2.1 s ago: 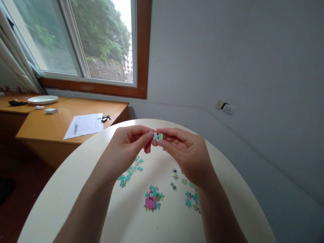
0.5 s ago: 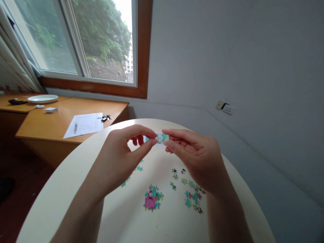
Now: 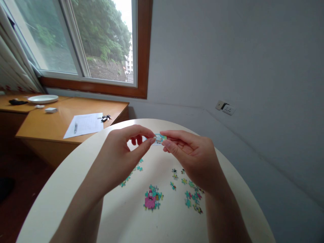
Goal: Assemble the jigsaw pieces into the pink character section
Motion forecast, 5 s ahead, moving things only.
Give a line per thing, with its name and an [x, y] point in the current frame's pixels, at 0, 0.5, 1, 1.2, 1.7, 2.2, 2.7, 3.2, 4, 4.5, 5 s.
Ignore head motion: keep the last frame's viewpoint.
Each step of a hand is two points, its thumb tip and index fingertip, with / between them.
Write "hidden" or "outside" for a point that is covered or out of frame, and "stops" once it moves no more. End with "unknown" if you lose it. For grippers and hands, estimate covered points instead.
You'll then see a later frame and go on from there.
left hand: [153, 139]/[155, 142] [153, 139]/[154, 143] [153, 139]/[154, 143] [152, 139]/[154, 143] [153, 139]/[155, 143] [154, 140]/[155, 147] [153, 139]/[155, 145] [153, 140]/[156, 144] [155, 141]/[154, 146] [155, 141]/[154, 147] [157, 142]/[154, 149]

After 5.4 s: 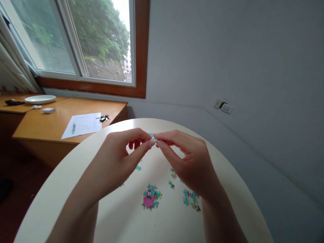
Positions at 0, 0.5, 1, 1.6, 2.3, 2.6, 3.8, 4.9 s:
left hand: [153, 141]/[152, 150] [153, 142]/[152, 150] [151, 142]/[152, 150] [151, 143]/[152, 149] [150, 143]/[152, 147] [149, 141]/[151, 146] [147, 139]/[152, 143] [149, 143]/[157, 144]
right hand: [161, 142]/[150, 141] [164, 141]/[150, 139] [160, 143]/[151, 140] [160, 145]/[150, 139] [166, 142]/[152, 136] [163, 142]/[153, 133] [160, 141]/[154, 139] [158, 142]/[157, 136]

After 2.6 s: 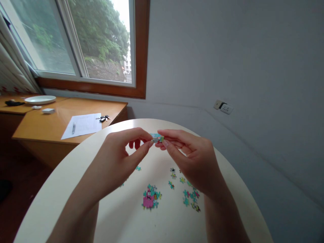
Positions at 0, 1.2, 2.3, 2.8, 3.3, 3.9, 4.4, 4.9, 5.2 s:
right hand: [164, 143]/[155, 133] [161, 141]/[155, 139] [160, 142]/[158, 137] [161, 141]/[158, 138] [163, 139]/[157, 136] [160, 141]/[158, 136] [163, 139]/[157, 137] [160, 138]/[158, 140] [160, 139]/[158, 141]

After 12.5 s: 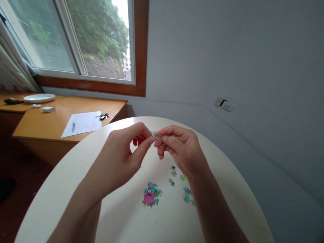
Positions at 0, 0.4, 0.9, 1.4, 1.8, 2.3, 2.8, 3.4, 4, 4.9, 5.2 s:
right hand: [160, 137]/[155, 136] [158, 134]/[154, 135] [164, 135]/[158, 141] [165, 136]/[159, 138] [165, 137]/[162, 143] [166, 137]/[161, 144] [169, 139]/[167, 145] [167, 139]/[160, 142] [167, 140]/[164, 149] [171, 138]/[162, 139] [161, 140]/[153, 142]

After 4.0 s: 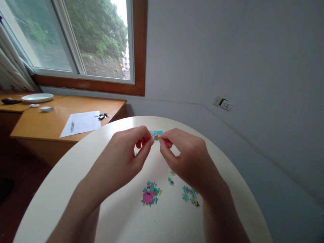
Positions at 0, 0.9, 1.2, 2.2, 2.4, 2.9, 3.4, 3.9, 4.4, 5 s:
light blue jigsaw piece: [153, 138] [154, 139] [154, 138] [155, 136] [155, 135] [155, 135] [155, 135] [155, 135] [156, 138] [155, 172]
green and turquoise jigsaw piece: [157, 138] [158, 139] [159, 137] [160, 133] [160, 133] [160, 132] [159, 132] [160, 132] [161, 136] [160, 171]
left hand: [151, 140]/[147, 150] [151, 141]/[147, 149] [151, 141]/[149, 147] [150, 140]/[151, 144] [150, 140]/[150, 143] [149, 140]/[150, 143] [150, 140]/[150, 144] [151, 141]/[151, 146] [150, 143]/[152, 147] [148, 143]/[148, 151]
right hand: [165, 141]/[162, 149] [169, 138]/[160, 139] [159, 140]/[152, 142] [162, 134]/[154, 129] [164, 136]/[153, 128] [167, 142]/[153, 126] [162, 139]/[153, 127] [160, 139]/[153, 127] [159, 139]/[155, 134] [158, 170]/[154, 171]

